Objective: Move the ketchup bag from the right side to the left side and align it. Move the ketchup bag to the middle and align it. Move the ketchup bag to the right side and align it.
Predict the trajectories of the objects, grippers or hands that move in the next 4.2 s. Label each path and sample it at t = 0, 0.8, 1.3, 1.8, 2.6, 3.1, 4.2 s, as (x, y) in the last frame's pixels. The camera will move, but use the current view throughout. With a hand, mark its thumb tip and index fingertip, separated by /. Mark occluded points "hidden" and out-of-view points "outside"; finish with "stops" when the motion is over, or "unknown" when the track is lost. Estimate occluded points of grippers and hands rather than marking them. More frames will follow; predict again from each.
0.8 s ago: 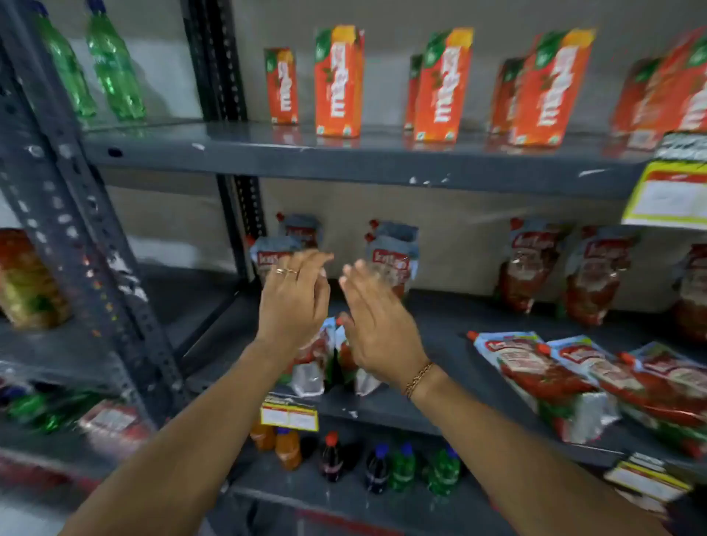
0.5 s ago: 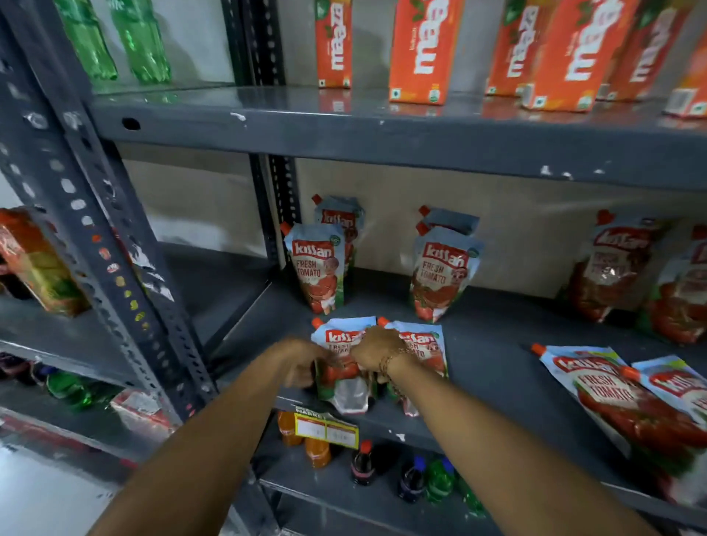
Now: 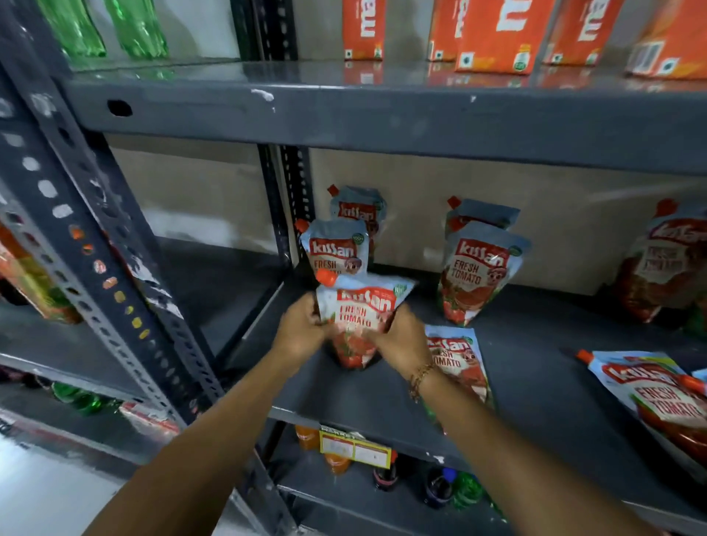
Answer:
small Kissan ketchup pouch: (358, 318) (344, 316) stops
small Kissan ketchup pouch: (456, 365) (463, 311) (455, 324) stops
large Kissan ketchup pouch: (658, 404) (658, 404) (639, 409) (646, 417) (653, 338) (682, 343) (682, 343)
large Kissan ketchup pouch: (698, 385) (698, 385) (698, 385) (698, 385) outside outside outside
left hand: (342, 326)/(337, 302) (443, 339)/(428, 317) (571, 387)/(583, 398) (680, 431)/(681, 414) (660, 345)/(581, 365) outside outside
right hand: (358, 329)/(379, 306) (481, 320)/(496, 292) (661, 370)/(668, 369) outside/(703, 405) outside outside outside

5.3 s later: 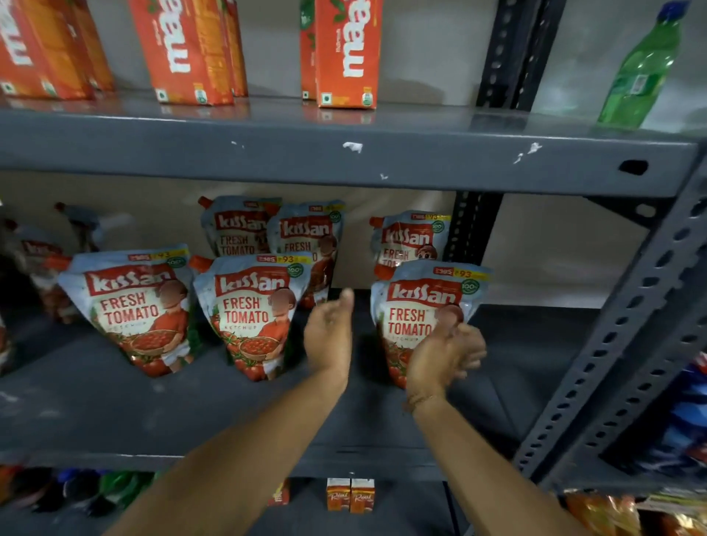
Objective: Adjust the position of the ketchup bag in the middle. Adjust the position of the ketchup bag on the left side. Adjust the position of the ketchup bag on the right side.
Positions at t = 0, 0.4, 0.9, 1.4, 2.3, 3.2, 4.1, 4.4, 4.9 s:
small Kissan ketchup pouch: outside outside outside outside outside outside outside outside (0, 315)
large Kissan ketchup pouch: (135, 309) (135, 309) (135, 309) (135, 309) (176, 308) (190, 315) (148, 323) stops
large Kissan ketchup pouch: (252, 314) (256, 316) (300, 305) (311, 315) (328, 328) (328, 328) (328, 328) (328, 328) hidden
left hand: (346, 295)/(350, 308) (202, 286)/(216, 306) (252, 275)/(259, 297) (239, 297)/(261, 310) (143, 267)/(156, 279) (112, 298)/(159, 306) outside outside outside
right hand: (448, 315)/(434, 329) (296, 288)/(287, 279) (338, 275)/(332, 269) (350, 313)/(354, 324) (226, 270)/(236, 266) (207, 326)/(194, 341) outside outside/(11, 311) outside

